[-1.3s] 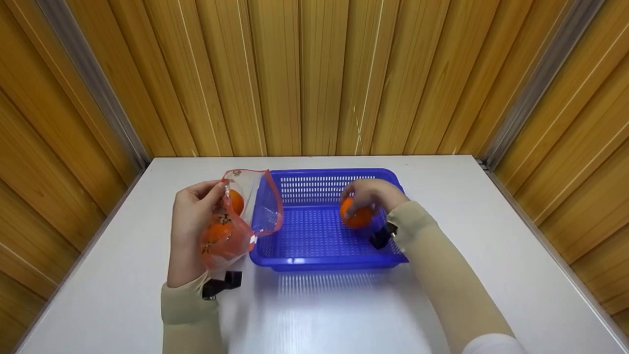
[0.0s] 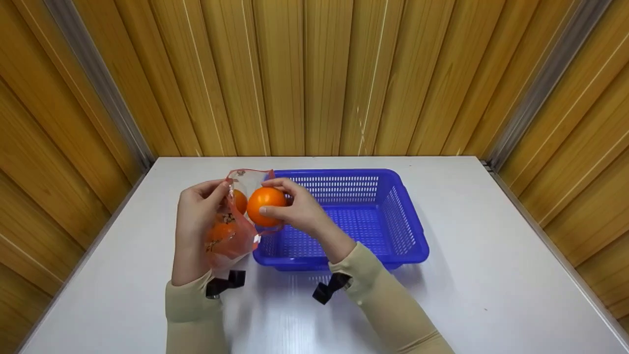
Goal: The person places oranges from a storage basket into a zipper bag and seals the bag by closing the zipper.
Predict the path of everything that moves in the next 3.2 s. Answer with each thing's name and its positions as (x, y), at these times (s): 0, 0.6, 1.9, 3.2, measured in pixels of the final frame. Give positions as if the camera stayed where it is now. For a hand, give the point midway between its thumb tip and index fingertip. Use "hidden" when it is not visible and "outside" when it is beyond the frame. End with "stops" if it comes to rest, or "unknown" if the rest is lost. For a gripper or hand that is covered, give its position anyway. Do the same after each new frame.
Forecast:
orange: (266, 206) (250, 211) (243, 209) (243, 210)
left hand: (234, 185) (234, 184) (238, 180) (258, 176)
right hand: (267, 200) (272, 205) (259, 258) (262, 260)

